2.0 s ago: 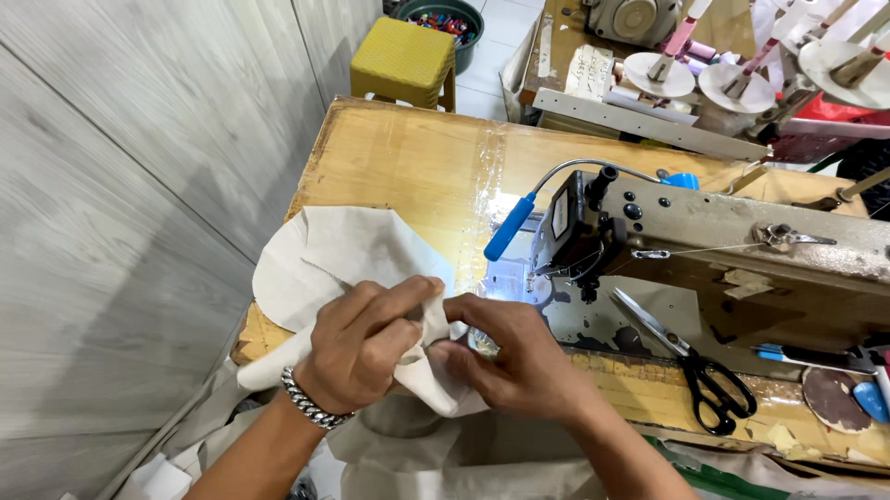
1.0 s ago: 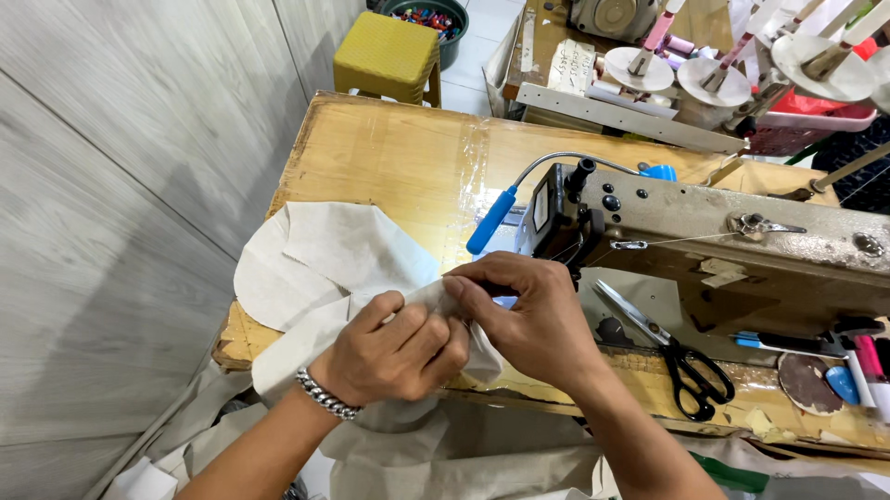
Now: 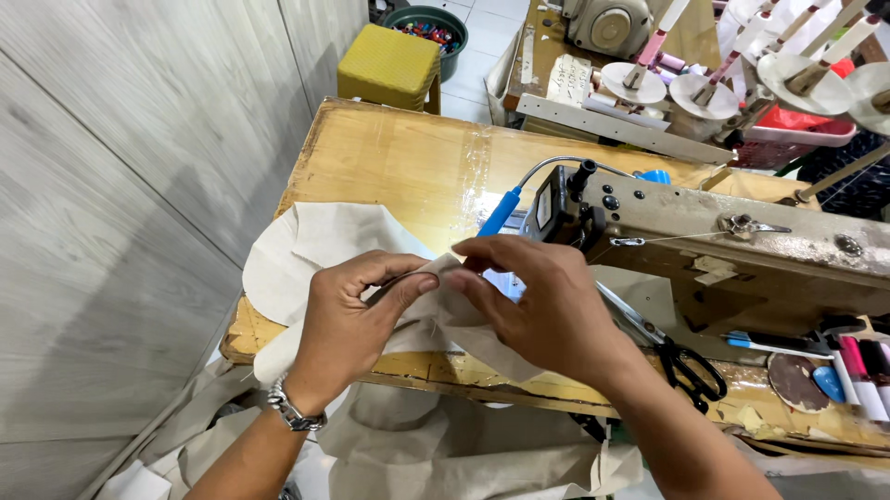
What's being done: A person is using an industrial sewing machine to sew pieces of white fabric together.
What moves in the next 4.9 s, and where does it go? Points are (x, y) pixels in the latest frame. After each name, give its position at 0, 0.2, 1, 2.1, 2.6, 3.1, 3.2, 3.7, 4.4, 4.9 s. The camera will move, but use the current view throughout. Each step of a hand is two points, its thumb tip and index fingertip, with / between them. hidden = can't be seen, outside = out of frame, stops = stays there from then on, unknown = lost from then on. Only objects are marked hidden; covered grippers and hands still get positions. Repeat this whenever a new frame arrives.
white fabric piece: (369, 292) (363, 287) (362, 280) (351, 285) (304, 294) (316, 285) (335, 284) (358, 280) (369, 284) (378, 283)
left hand: (432, 276)/(434, 269) (411, 279)/(416, 270) (460, 273)/(470, 275) (339, 230)/(344, 209) (160, 228)/(193, 227) (451, 281)/(443, 288) (479, 281)/(466, 287) (504, 320)/(515, 311) (517, 317)/(523, 307) (522, 318)/(517, 317)
right hand: (451, 288)/(463, 236) (449, 258)/(438, 251) (487, 278)/(476, 272) (416, 224)/(421, 237) (387, 288)/(399, 285) (506, 368)/(518, 338) (532, 367)/(542, 336) (522, 353)/(529, 328) (566, 319)/(570, 328) (538, 305)/(537, 308)

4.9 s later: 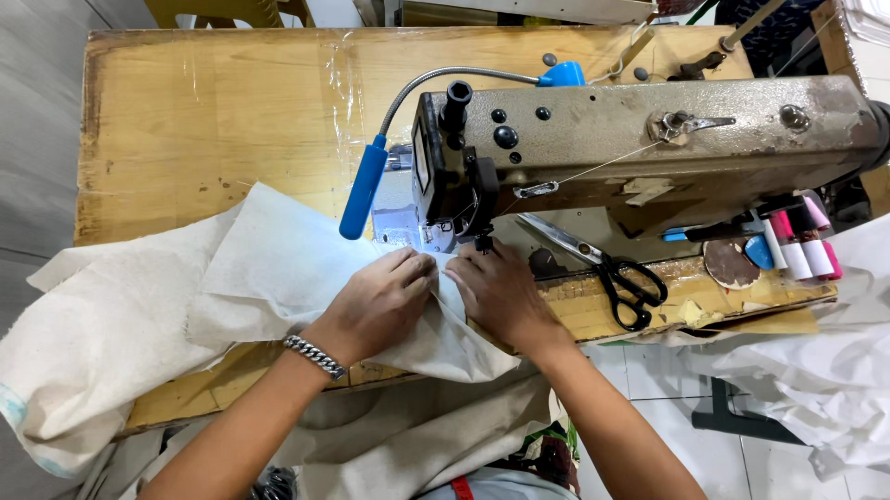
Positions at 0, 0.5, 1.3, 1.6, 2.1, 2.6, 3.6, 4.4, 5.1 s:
black-handled scissors: (605, 265) (602, 265) (501, 366) (501, 362) (583, 324) (617, 272) stops
left hand: (435, 290)/(430, 287) (444, 280)/(442, 252) (432, 270)/(431, 278) (433, 269)/(427, 279) (409, 289)/(421, 275) (414, 278)/(417, 273) (439, 285)/(442, 281) (442, 275)/(443, 268) (437, 278)/(439, 279)
right hand: (451, 269)/(452, 269) (625, 310)/(620, 272) (528, 388)/(492, 394) (527, 382)/(492, 387) (572, 388)/(582, 335) (565, 328)/(571, 294) (461, 270)/(460, 263) (462, 277)/(467, 266) (462, 282)/(452, 280)

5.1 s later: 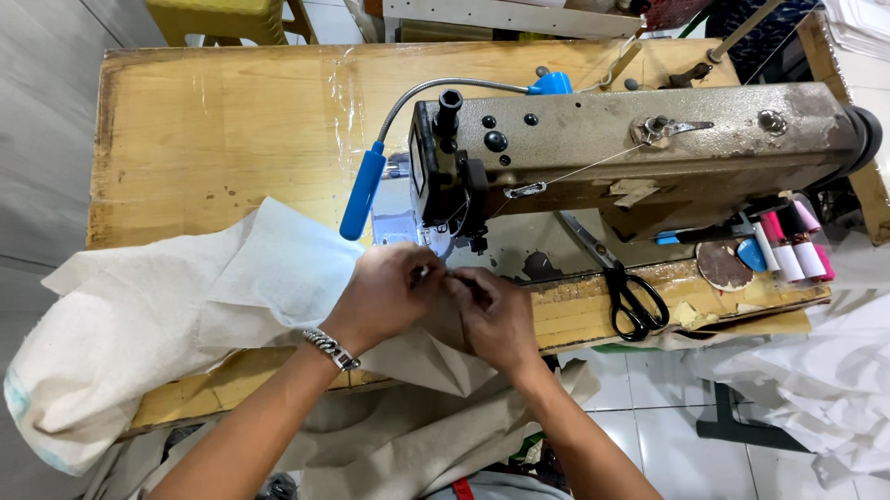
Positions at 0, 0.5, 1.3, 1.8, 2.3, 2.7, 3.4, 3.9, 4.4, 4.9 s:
white fabric piece: (236, 308) (235, 310) (223, 315) hidden outside (227, 349) (214, 347) (200, 354) (204, 344) (212, 345)
left hand: (438, 276)/(440, 278) (413, 285)/(427, 290) (395, 308)/(399, 299) unknown
right hand: (462, 280)/(452, 278) (452, 387)/(456, 383) (421, 338)/(427, 313) outside/(34, 410) outside (444, 436)/(438, 408) (336, 355)/(318, 330) (350, 307)/(318, 295) (353, 342)/(349, 332) (348, 346)/(329, 335)

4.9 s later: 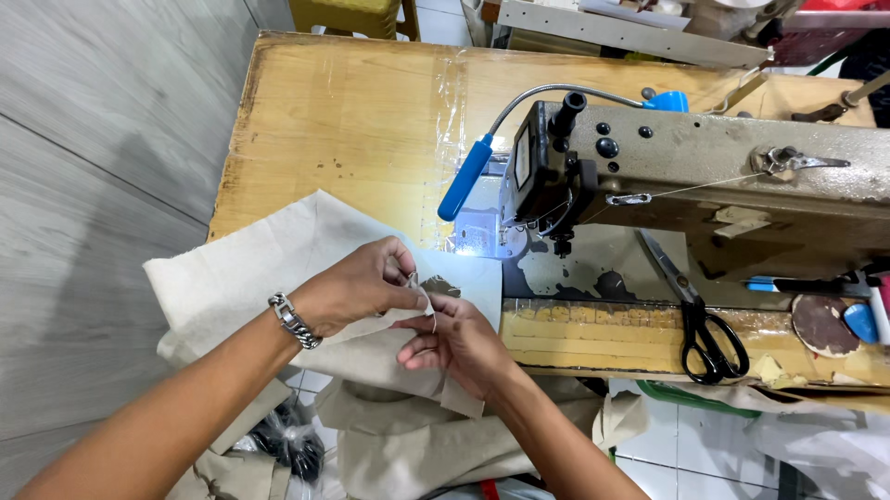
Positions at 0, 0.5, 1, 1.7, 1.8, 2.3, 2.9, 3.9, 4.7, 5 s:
white fabric piece: (309, 289) (308, 293) (306, 293) (306, 305) (306, 311) (309, 310) (322, 309) (302, 317) stops
black-handled scissors: (693, 307) (693, 307) (693, 307) (693, 307) (693, 307) (693, 307) (700, 300) (503, 341) stops
left hand: (432, 300)/(412, 276) (437, 317)/(421, 278) (431, 325)/(409, 281) (415, 258)/(412, 264) (413, 257)/(406, 263) (421, 270)/(414, 282) (429, 270)/(424, 258) (417, 269)/(408, 258) (440, 281)/(425, 258) (441, 279)/(439, 269)
right hand: (419, 317)/(402, 305) (421, 293)/(407, 300) (434, 299)/(430, 320) (425, 293)/(423, 280) (421, 295)/(424, 297) (433, 265)/(425, 253) (654, 275)/(674, 255) (452, 313)/(465, 313) (457, 305)/(462, 310) (457, 305)/(469, 313)

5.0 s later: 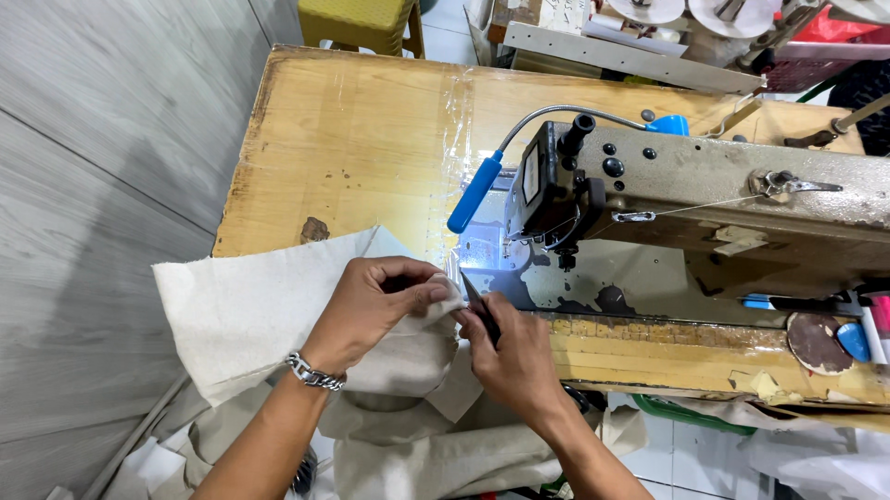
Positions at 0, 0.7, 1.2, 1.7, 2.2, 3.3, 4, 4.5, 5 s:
black-handled scissors: (506, 347) (509, 348) (507, 346) (509, 344) (511, 343) (669, 311) stops
left hand: (449, 289)/(446, 279) (451, 283)/(453, 281) (449, 280)/(450, 274) (450, 278)/(452, 273) (453, 284)/(455, 279) (433, 279)/(434, 280) (428, 283)/(435, 280) (407, 291)/(418, 280) (410, 285)/(421, 280)
right hand: (462, 315)/(473, 322) (463, 312)/(473, 317) (463, 309)/(472, 320) (463, 310)/(470, 314) (469, 312)/(476, 315) (612, 298)/(614, 277) (444, 297)/(442, 281) (445, 289)/(441, 281) (433, 292)/(431, 285)

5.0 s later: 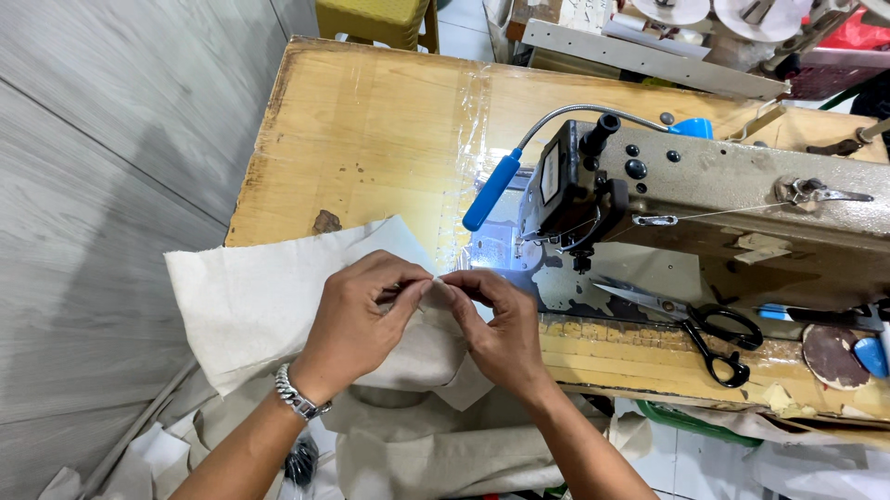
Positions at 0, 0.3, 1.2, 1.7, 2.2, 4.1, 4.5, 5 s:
white fabric piece: (320, 306) (320, 306) (319, 304) (326, 303) (328, 305) (116, 120) (312, 252) (341, 250)
left hand: (422, 281)/(433, 276) (426, 279)/(432, 280) (438, 281)/(443, 279) (445, 269)/(457, 258) (439, 261)/(461, 257) (101, 311)/(100, 336) (391, 356)/(389, 365) (466, 307)/(481, 320)
right hand: (445, 289)/(442, 282) (447, 284)/(441, 276) (453, 286)/(442, 280) (464, 278)/(460, 266) (499, 327)/(512, 334) (226, 181)/(237, 162) (448, 291)/(441, 286) (576, 260)/(574, 264)

